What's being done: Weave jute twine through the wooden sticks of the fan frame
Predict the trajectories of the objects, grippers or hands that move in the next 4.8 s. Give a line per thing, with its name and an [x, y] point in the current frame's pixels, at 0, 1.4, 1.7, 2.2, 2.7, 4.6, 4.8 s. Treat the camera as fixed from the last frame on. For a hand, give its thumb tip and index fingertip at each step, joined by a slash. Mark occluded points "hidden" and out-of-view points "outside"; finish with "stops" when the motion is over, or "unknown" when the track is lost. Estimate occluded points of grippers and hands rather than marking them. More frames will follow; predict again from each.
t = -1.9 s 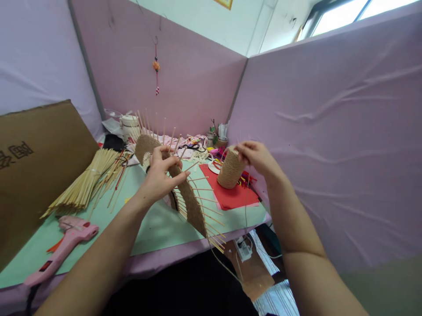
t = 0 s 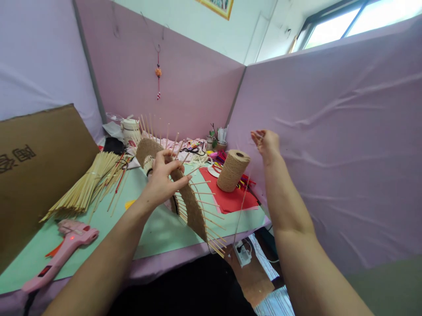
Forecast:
strand of jute twine: [254, 154] [247, 212] [242, 197] [230, 177] [250, 159] [241, 187] [240, 188]
right hand: [261, 130]/[263, 129] [302, 184]/[298, 193] [242, 197]/[245, 199] [219, 163]/[218, 162] [247, 146]/[247, 143] [237, 187]/[240, 190] [237, 190]/[239, 193]

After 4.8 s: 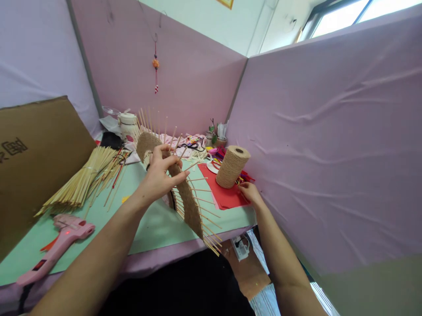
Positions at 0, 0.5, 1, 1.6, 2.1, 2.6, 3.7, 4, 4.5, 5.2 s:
strand of jute twine: [239, 185] [263, 148] [324, 135] [234, 198] [234, 177] [299, 146] [252, 197] [241, 210] [206, 203] [208, 212]
right hand: [236, 187]/[238, 190] [261, 126]/[265, 128] [389, 82]/[365, 71] [272, 192]/[270, 193] [225, 162]/[225, 169] [297, 115]/[291, 117] unknown

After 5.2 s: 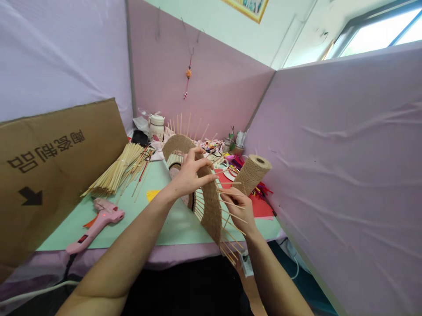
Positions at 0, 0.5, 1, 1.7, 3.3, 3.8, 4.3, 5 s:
woven fan frame with wooden sticks: [198, 182] [198, 180] [197, 180] [198, 180] [190, 177] [195, 177] [194, 177] [193, 180]
strand of jute twine: [228, 216] [251, 194] [248, 201] [230, 227] [234, 222] [303, 231] [226, 219] [224, 211]
left hand: [217, 177]/[213, 170] [218, 175]/[213, 170] [218, 175]/[213, 170] [216, 173]/[212, 158] [205, 177]/[204, 175] [216, 176]/[212, 178] [215, 176]/[212, 179] [210, 190]/[213, 181]
right hand: [221, 194]/[217, 192] [252, 198]/[248, 198] [251, 203]/[247, 202] [222, 207]/[217, 197] [237, 224]/[235, 229] [312, 245]/[311, 254] [220, 197]/[216, 190] [221, 201]/[214, 194]

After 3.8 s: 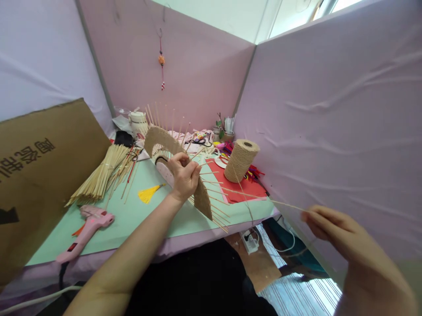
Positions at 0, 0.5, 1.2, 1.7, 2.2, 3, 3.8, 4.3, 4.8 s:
strand of jute twine: [290, 206] [215, 207] [213, 199] [215, 191] [216, 187] [225, 190] [228, 198] [216, 199] [214, 194]
left hand: [200, 166]/[197, 169] [199, 166]/[197, 170] [196, 181]/[198, 171] [197, 178]/[197, 171] [196, 181]/[197, 171] [197, 178]/[197, 171] [197, 177]/[198, 170] [199, 172]/[199, 165] [201, 172]/[201, 166]
right hand: [298, 218]/[297, 226] [206, 186]/[203, 180] [208, 190]/[202, 184] [213, 191]/[207, 187] [216, 188]/[213, 187] [225, 191]/[222, 192] [230, 200]/[230, 203] [204, 195]/[209, 199] [210, 190]/[209, 186]

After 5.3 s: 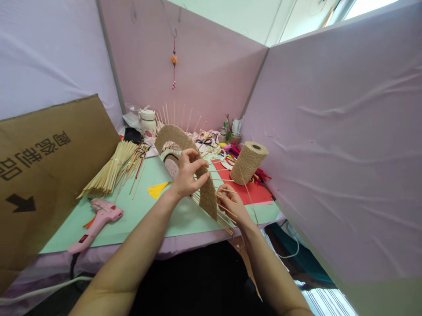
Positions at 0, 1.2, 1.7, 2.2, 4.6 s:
woven fan frame with wooden sticks: [186, 169] [189, 167] [189, 159] [188, 159] [191, 164]
strand of jute twine: [220, 195] [222, 188] [241, 195] [238, 198] [221, 191]
left hand: [208, 172]/[208, 167] [214, 182]/[216, 183] [218, 174]/[219, 175] [214, 172]/[215, 173] [208, 195]/[221, 180]
right hand: [217, 191]/[218, 192] [222, 188]/[223, 190] [242, 196]/[242, 200] [240, 199]/[240, 203] [216, 186]/[209, 181]

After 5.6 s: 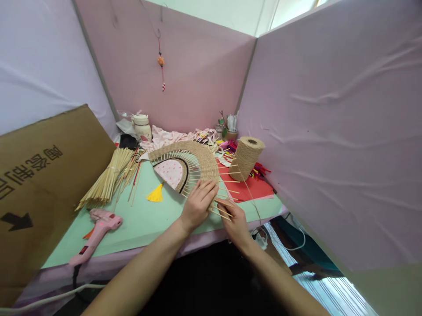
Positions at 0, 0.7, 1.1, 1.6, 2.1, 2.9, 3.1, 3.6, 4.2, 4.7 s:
woven fan frame with wooden sticks: [189, 172] [189, 175] [187, 165] [177, 168] [182, 168] [161, 152] [164, 153] [175, 157] [167, 156] [179, 164]
strand of jute twine: [218, 204] [233, 208] [228, 205] [204, 202] [210, 218] [202, 192] [210, 196] [225, 200] [208, 198] [213, 210]
left hand: [210, 198]/[222, 187] [211, 199]/[221, 191] [206, 188]/[218, 174] [198, 201]/[205, 186] [200, 198]/[214, 186] [191, 176]/[190, 160] [194, 176]/[195, 161] [200, 179]/[206, 165] [194, 181]/[197, 166] [202, 188]/[208, 174]
right hand: [219, 205]/[213, 199] [238, 212]/[235, 214] [226, 207]/[226, 212] [200, 211]/[202, 207] [210, 203]/[210, 182] [203, 196]/[198, 190] [212, 201]/[208, 199] [227, 201]/[230, 206] [199, 197]/[205, 205] [209, 190]/[210, 194]

